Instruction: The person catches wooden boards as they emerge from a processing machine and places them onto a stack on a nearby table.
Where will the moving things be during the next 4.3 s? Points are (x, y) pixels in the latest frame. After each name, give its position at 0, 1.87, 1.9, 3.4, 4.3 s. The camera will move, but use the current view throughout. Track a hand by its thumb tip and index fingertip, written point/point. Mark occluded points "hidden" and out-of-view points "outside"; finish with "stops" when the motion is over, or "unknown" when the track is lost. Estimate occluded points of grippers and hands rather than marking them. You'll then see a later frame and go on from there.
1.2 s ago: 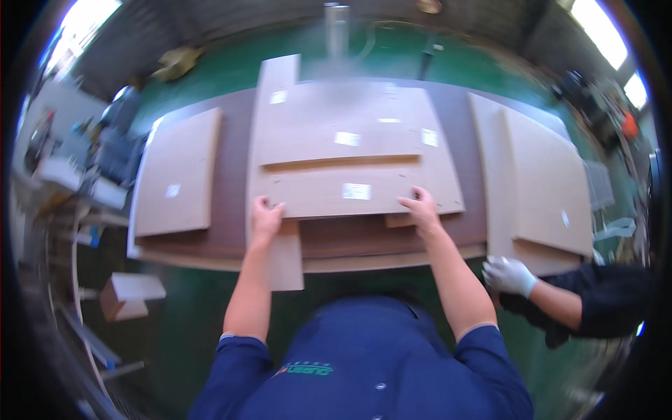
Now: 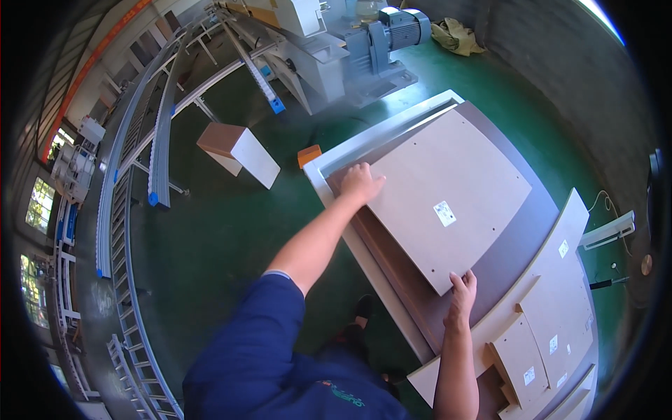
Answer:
large square wooden panel: (446, 199) outside outside hidden hidden
left hand: (382, 178)/(366, 170) (544, 384)/(535, 373) (549, 386)/(539, 375) outside outside
right hand: (452, 274)/(463, 265) outside outside unknown

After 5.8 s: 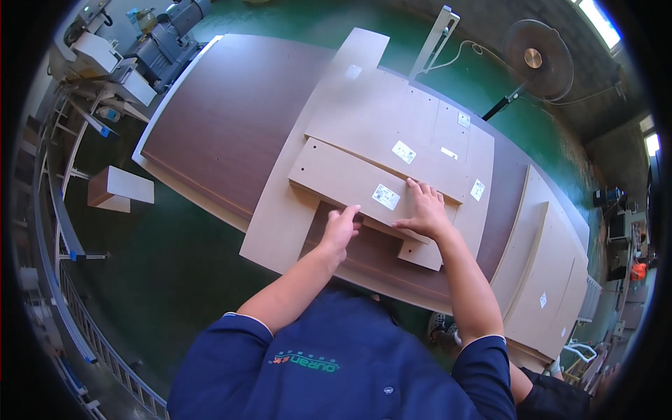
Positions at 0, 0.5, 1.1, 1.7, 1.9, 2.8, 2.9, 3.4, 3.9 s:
short narrow wooden boards: (362, 189) (393, 222) (557, 308) (563, 319) (561, 312) (546, 241) stops
long labelled wooden plank: (391, 147) (391, 147) (391, 147) (391, 147) (391, 147) (390, 150) (389, 154) (339, 153) (324, 126)
left hand: (356, 206)/(350, 210) (357, 237)/(347, 215) (454, 261)/(455, 257) (431, 263)/(431, 267) (431, 268)/(432, 271) (321, 132)/(298, 118) (327, 128)/(305, 113) (332, 114)/(308, 104) (337, 108)/(308, 100)
right hand: (396, 226)/(412, 179) (391, 263)/(400, 233) (506, 320)/(507, 310) (545, 323)/(542, 322) (540, 319)/(535, 324) (449, 186)/(466, 180) (446, 196)/(466, 192) (337, 197)/(366, 176) (354, 183)/(371, 171)

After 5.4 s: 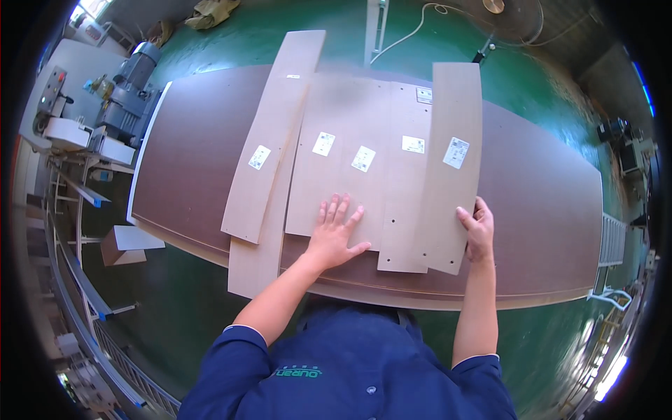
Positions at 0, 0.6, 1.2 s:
wooden plank with drilled holes: (453, 164) (370, 164) (375, 165)
left hand: (366, 243)/(359, 205) (328, 225)/(302, 206) (328, 201)/(325, 195)
right hand: (457, 209)/(457, 198) (384, 203)/(397, 187) (378, 211)/(394, 189)

